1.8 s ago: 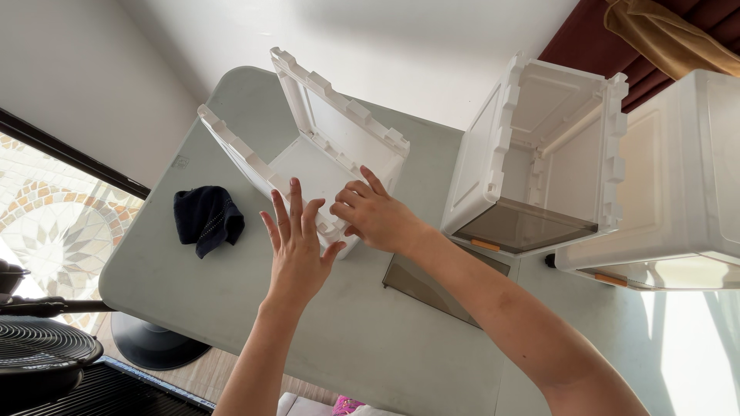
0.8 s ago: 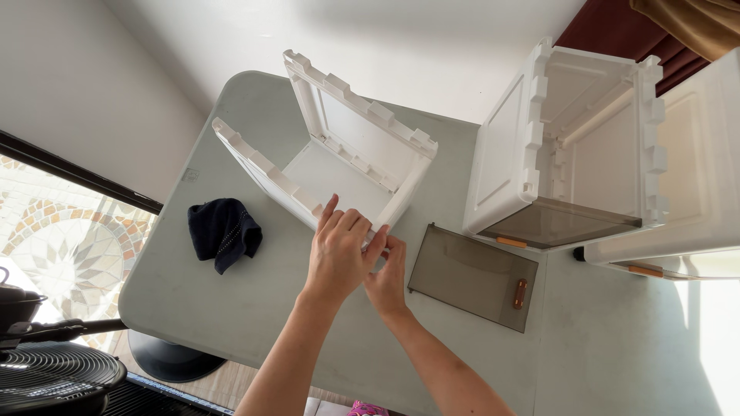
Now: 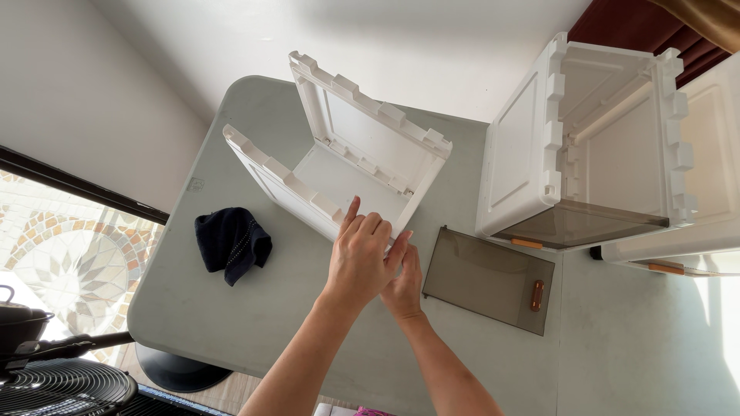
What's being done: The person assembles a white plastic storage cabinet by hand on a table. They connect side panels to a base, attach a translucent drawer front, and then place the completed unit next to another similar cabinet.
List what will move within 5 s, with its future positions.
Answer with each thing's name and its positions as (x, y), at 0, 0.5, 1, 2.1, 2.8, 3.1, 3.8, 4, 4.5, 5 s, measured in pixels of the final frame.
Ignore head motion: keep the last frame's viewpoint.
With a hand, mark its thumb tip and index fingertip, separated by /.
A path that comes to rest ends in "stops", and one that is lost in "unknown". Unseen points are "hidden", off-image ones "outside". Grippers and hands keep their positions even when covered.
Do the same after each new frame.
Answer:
white plastic cabinet frame: (346, 171) (342, 175) (342, 175) (339, 192) (352, 227) (362, 242) (370, 259) (363, 255) (365, 244) (357, 253)
left hand: (405, 232)/(385, 245) (402, 238)/(388, 208) (296, 169)/(284, 141) (305, 246)/(273, 240) (411, 305)/(383, 295) (457, 317)/(430, 316) (475, 304)/(454, 274) (400, 233)/(399, 217) (374, 205)/(370, 202) (374, 211)/(366, 190)
right hand: (375, 258)/(390, 243) (384, 277)/(405, 253) (372, 267)/(398, 239) (437, 216)/(422, 202) (414, 253)/(453, 208) (429, 242)/(452, 182) (434, 230)/(416, 170) (414, 218)/(415, 168) (389, 187)/(398, 140) (391, 183)/(383, 132)

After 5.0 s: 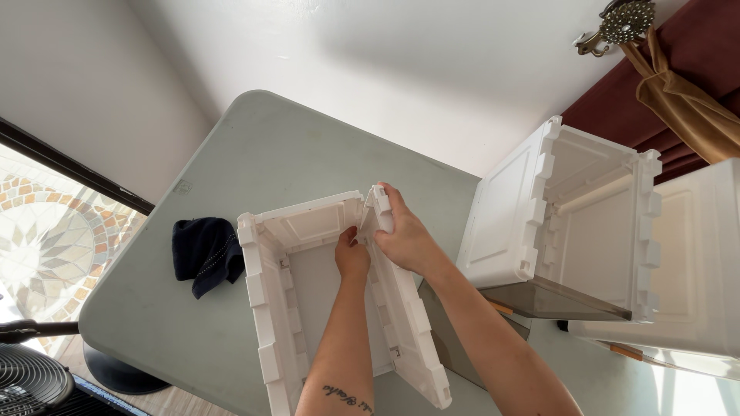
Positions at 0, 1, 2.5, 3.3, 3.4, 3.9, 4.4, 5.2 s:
white plastic cabinet frame: (333, 295) (339, 296) (343, 301) (345, 301) (343, 302) (343, 317) (345, 317) (348, 254)
left hand: (358, 250)/(355, 227) (360, 257)/(357, 226) (342, 198)/(344, 204) (349, 194)/(350, 194) (351, 190)/(348, 182) (288, 322)/(260, 278) (319, 370)/(268, 315) (309, 273)/(275, 222)
right hand: (381, 234)/(382, 182) (380, 237)/(376, 183) (383, 241)/(382, 185) (371, 233)/(382, 186) (369, 231)/(384, 191) (420, 330)/(424, 265) (426, 365)/(412, 330) (412, 294)/(402, 264)

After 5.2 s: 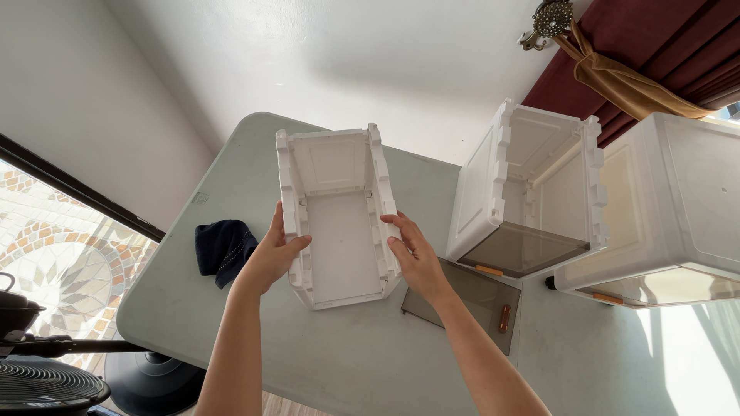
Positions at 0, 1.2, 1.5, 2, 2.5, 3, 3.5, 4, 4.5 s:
translucent brown door panel with orange handle: (465, 304) (458, 297) (462, 303) (504, 318) (531, 316) (422, 285) (339, 343) (348, 337) (355, 336)
left hand: (309, 238)/(278, 204) (441, 297)/(421, 275) (438, 298)/(414, 276) (464, 312)/(437, 279) (533, 347)/(469, 251) (411, 271)/(406, 210) (302, 323)/(302, 293) (266, 304)/(268, 285) (286, 293)/(303, 276)
right hand: (392, 239)/(382, 218) (512, 323)/(511, 314) (504, 320)/(510, 316) (582, 341)/(549, 330) (599, 341)/(551, 309) (444, 308)/(454, 274) (384, 309)/(375, 293) (390, 306)/(381, 291) (399, 307)/(391, 293)

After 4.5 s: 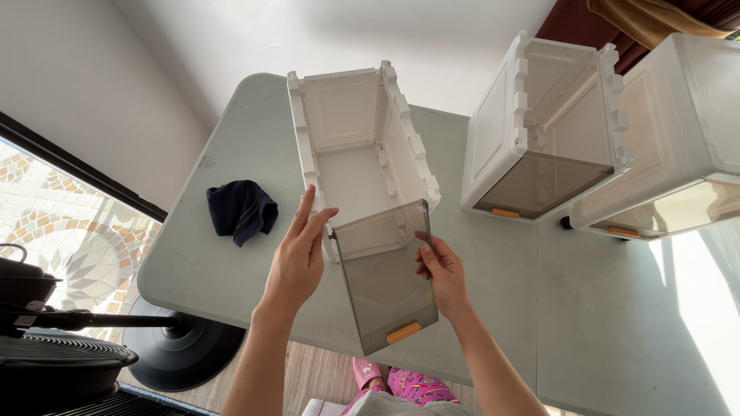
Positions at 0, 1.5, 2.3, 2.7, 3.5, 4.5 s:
translucent brown door panel with orange handle: (385, 275) (379, 240) (377, 231) (379, 230) (379, 228) (377, 213)
left hand: (321, 230)/(336, 213) (341, 234)/(339, 224) (340, 232)/(338, 222) (341, 238)/(342, 218) (348, 235)/(309, 203) (319, 194)/(312, 173)
right hand: (426, 245)/(416, 234) (420, 243)/(428, 229) (415, 232)/(417, 214) (416, 233)/(413, 222) (412, 232)/(429, 191) (421, 166)/(421, 141)

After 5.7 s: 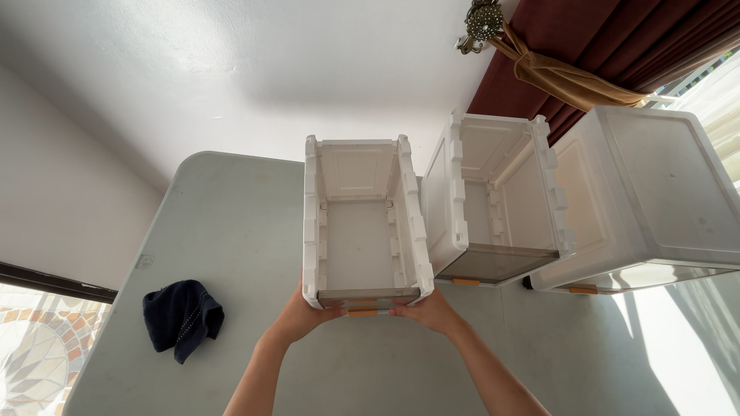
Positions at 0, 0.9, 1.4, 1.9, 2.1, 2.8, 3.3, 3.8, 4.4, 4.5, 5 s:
white plastic cabinet frame: (362, 226) (367, 227) (353, 218) (346, 173) (384, 130) (554, 86) (574, 96) (563, 99) (556, 110) stops
translucent brown door panel with orange handle: (365, 300) (370, 302) (361, 296) (351, 257) (381, 207) (537, 166) (557, 168) (545, 172) (542, 180) (543, 179) (539, 174)
white open-top cabinet unit with brown door: (497, 202) (497, 202) (497, 202) (497, 202) (497, 202) (497, 202) (497, 202) (497, 202) (497, 202) (497, 202) (479, 260)
left hand: (347, 310)/(326, 259) (330, 320)/(330, 295) (321, 325)/(326, 301) (306, 305)/(307, 271) (317, 274)/(312, 209) (466, 229)/(456, 145) (483, 225)/(474, 140) (476, 228)/(463, 146) (472, 239)/(459, 187) (481, 240)/(459, 193) (488, 277)/(452, 228)
right hand: (390, 313)/(395, 284) (394, 316)/(398, 294) (395, 314)/(400, 281) (406, 297)/(407, 244) (435, 275)/(442, 208) (560, 238)/(586, 171) (571, 235)/(595, 171) (569, 234)/(595, 172) (569, 244)/(580, 203) (561, 250)/(580, 208) (552, 252)/(587, 213)

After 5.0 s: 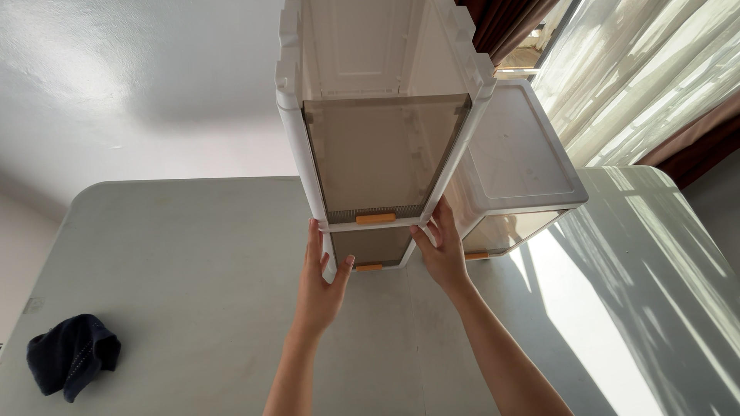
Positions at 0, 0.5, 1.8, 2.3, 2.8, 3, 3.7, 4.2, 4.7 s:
white plastic cabinet frame: (379, 102) (362, 100) (321, 129) (311, 118) (314, 103) (318, 110) (291, 95) (296, 98) (313, 104)
translucent brown door panel with orange handle: (382, 159) (361, 159) (218, 152) (176, 113) (173, 99) (181, 106) (172, 61) (178, 63) (189, 69)
white open-top cabinet unit with brown door: (370, 247) (359, 249) (347, 254) (339, 260) (344, 246) (343, 247) (313, 225) (314, 224) (325, 231)
left hand: (349, 257)/(311, 218) (342, 248)/(296, 213) (240, 211)/(235, 194) (287, 172)/(214, 135) (275, 165)/(221, 135) (275, 167)/(218, 137) (187, 120)/(150, 82) (203, 137)/(150, 105) (255, 197)/(215, 180)
right hand: (411, 227)/(435, 188) (401, 247)/(422, 198) (309, 319)/(313, 265) (394, 183)/(402, 147) (415, 122)/(430, 85) (429, 80)/(442, 37) (389, 90)/(416, 48) (395, 102)/(428, 53) (393, 171)/(403, 152)

